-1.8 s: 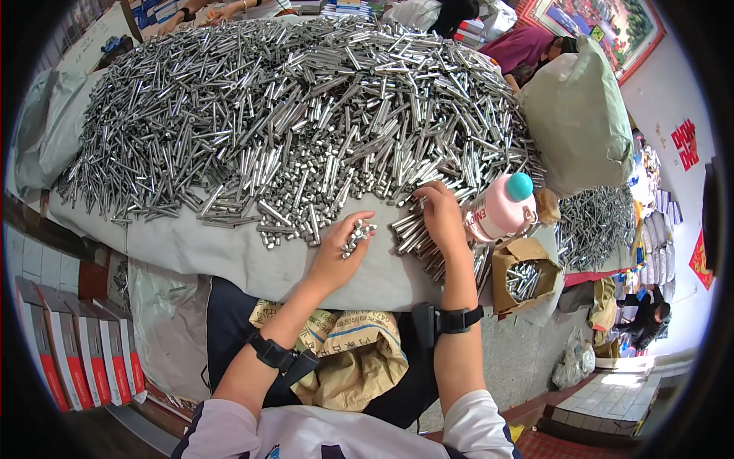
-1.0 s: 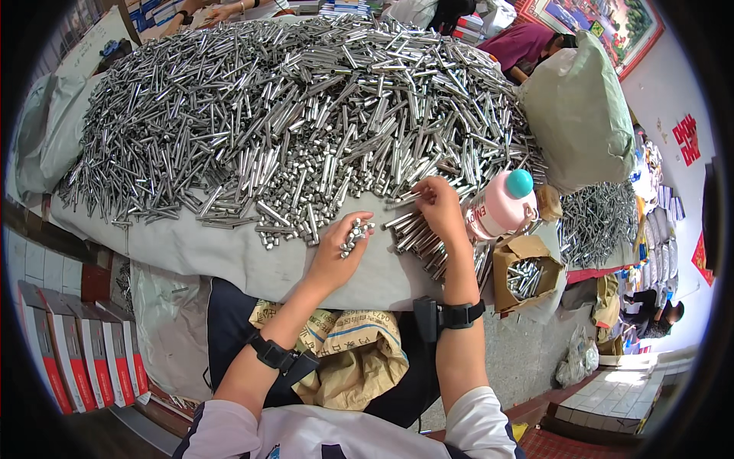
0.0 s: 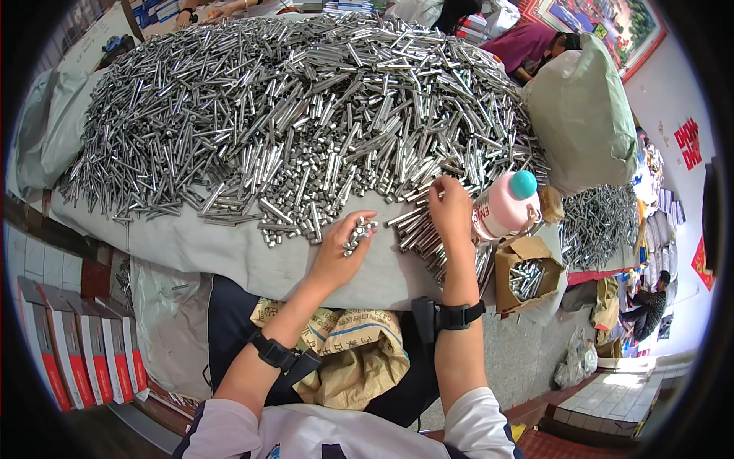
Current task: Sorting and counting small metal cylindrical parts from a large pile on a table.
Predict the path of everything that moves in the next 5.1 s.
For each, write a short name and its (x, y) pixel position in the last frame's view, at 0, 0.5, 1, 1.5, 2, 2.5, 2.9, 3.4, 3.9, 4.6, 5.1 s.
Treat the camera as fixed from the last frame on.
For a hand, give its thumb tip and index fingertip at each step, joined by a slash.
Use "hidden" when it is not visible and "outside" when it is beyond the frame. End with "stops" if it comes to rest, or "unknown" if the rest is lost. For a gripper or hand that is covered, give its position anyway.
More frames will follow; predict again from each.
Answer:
small handful of metal tubes: (439, 190) (422, 196) (430, 189) (446, 180) (390, 191) (381, 203) (393, 214) (386, 227) (380, 225) (372, 229) (365, 227)
left hand: (368, 234)/(372, 217) (365, 235)/(371, 217) (366, 233)/(370, 217) (366, 233)/(370, 217) (366, 236)/(369, 217) (367, 233)/(367, 220) (364, 237)/(369, 218) (363, 240)/(368, 218) (365, 236)/(367, 216) (365, 238)/(367, 211) (367, 238)/(364, 201)
right hand: (436, 188)/(437, 186) (416, 198)/(412, 192) (423, 194)/(425, 191) (444, 185)/(451, 160) (387, 198)/(386, 176) (380, 210)/(376, 196) (398, 219)/(394, 209) (392, 234)/(388, 224) (382, 232)/(379, 220) (375, 236)/(370, 218) (371, 236)/(363, 209)

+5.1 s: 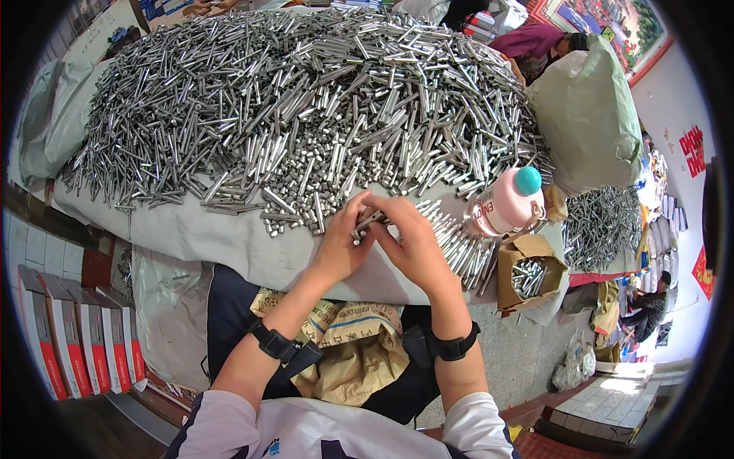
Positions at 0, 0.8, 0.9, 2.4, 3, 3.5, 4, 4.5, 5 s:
bundle of metal tubes: (362, 226) (352, 226) (353, 226) (379, 224) (375, 222) (372, 226) (377, 226) (367, 227) (364, 231)
few shiny metal tubes: hidden hidden hidden hidden hidden (253, 207) (262, 205) (384, 206) (374, 221)
left hand: (371, 231)/(368, 193) (367, 233)/(362, 193) (367, 232)/(361, 192) (374, 234)/(375, 210) (375, 231)/(373, 206) (379, 233)/(378, 210) (384, 235)/(383, 210) (377, 232)/(370, 207) (373, 235)/(372, 204)
right hand: (375, 228)/(368, 201) (365, 232)/(356, 212) (366, 232)/(356, 216) (327, 227)/(313, 207) (336, 219)/(327, 205) (282, 219)/(264, 195) (291, 216)/(282, 205) (391, 209)/(389, 196) (377, 225)/(375, 213)

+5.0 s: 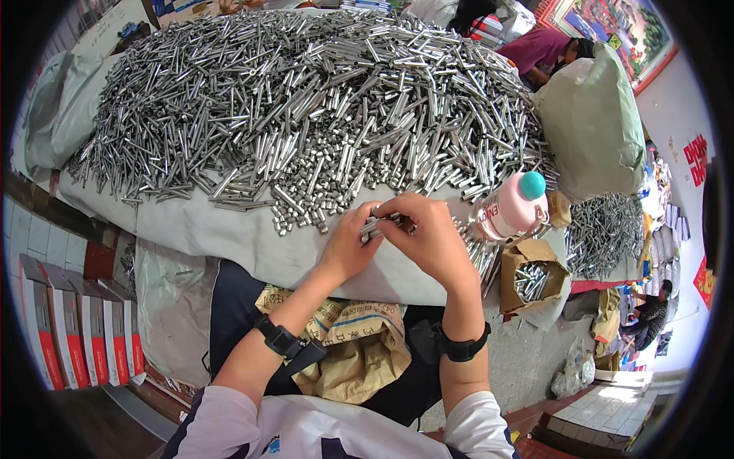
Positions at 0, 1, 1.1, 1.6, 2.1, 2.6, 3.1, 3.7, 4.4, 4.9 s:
bundle of metal tubes: (370, 231) (373, 238) (375, 237) (387, 227) (376, 233) (369, 231) (369, 229) (381, 220) (381, 218) (378, 224)
shiny metal tube: hidden hidden hidden hidden hidden hidden hidden (285, 199) (296, 188) (389, 231)
left hand: (379, 235)/(379, 204) (376, 237)/(385, 210) (379, 239)/(387, 210) (394, 238)/(390, 208) (384, 236)/(387, 206) (382, 235)/(382, 207) (382, 235)/(380, 206) (391, 227)/(384, 200) (388, 230)/(380, 199) (383, 233)/(381, 206)
right hand: (384, 225)/(383, 212) (384, 232)/(383, 226) (386, 236)/(384, 232) (410, 218)/(409, 212) (386, 230)/(380, 219) (374, 218)/(379, 212) (383, 226)/(372, 209) (303, 219)/(296, 201) (316, 201)/(306, 187) (411, 228)/(406, 215)

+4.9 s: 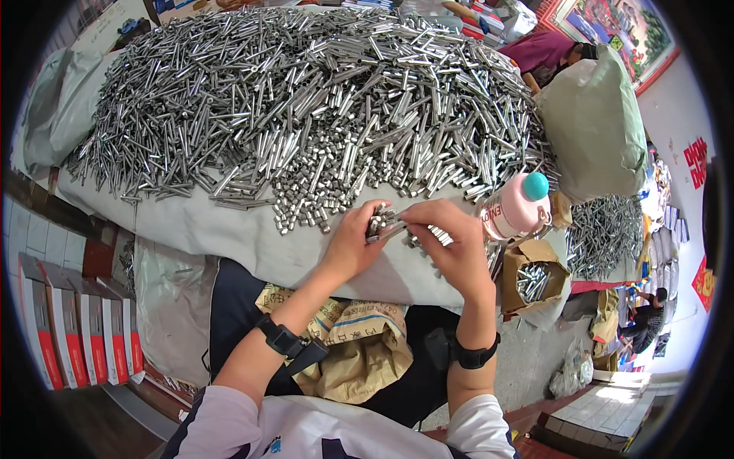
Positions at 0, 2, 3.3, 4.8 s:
bundle of metal tubes: (380, 223) (369, 231) (359, 222) (365, 233)
left hand: (385, 232)/(383, 205) (385, 239)/(389, 214) (377, 232)/(369, 207) (381, 234)/(379, 221)
right hand: (415, 228)/(410, 215) (374, 244)/(370, 231) (381, 229)/(376, 215) (425, 195)/(421, 185)

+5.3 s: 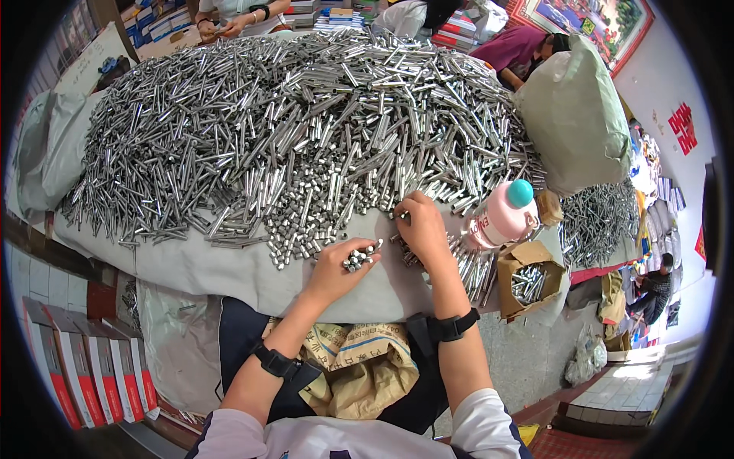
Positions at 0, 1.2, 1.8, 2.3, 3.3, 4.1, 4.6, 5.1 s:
handful of small metal caps: (404, 216) (391, 211) (387, 241) (389, 241) (395, 243) (391, 243) (388, 243) (394, 239)
right hand: (403, 221)/(399, 215) (393, 216)/(392, 207) (394, 244)/(387, 234) (395, 242)/(401, 237) (395, 242)/(401, 240) (390, 247)/(396, 243) (396, 245)/(390, 235) (386, 240)/(392, 237)

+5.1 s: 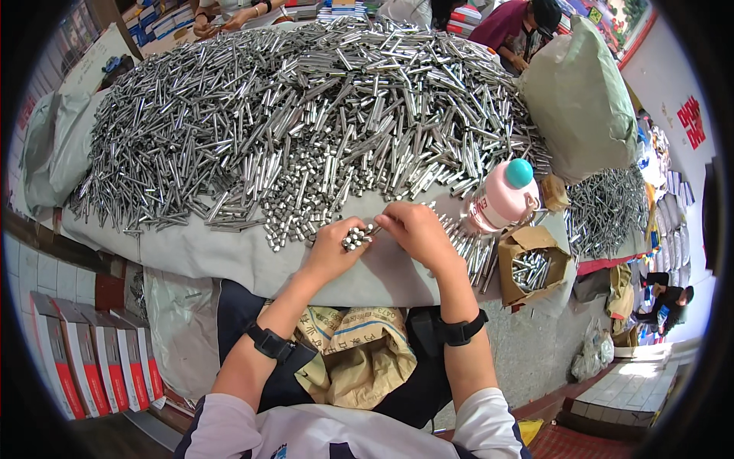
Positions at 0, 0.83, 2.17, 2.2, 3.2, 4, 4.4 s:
pinch of small metal caps: hidden hidden (363, 189) (361, 190) (369, 222) (380, 218) (378, 218)
right hand: (382, 222)/(390, 219) (402, 221)/(399, 215) (367, 199)/(368, 190) (365, 199)/(367, 189) (384, 223)/(377, 215) (384, 223)/(386, 217) (386, 217)/(382, 206)

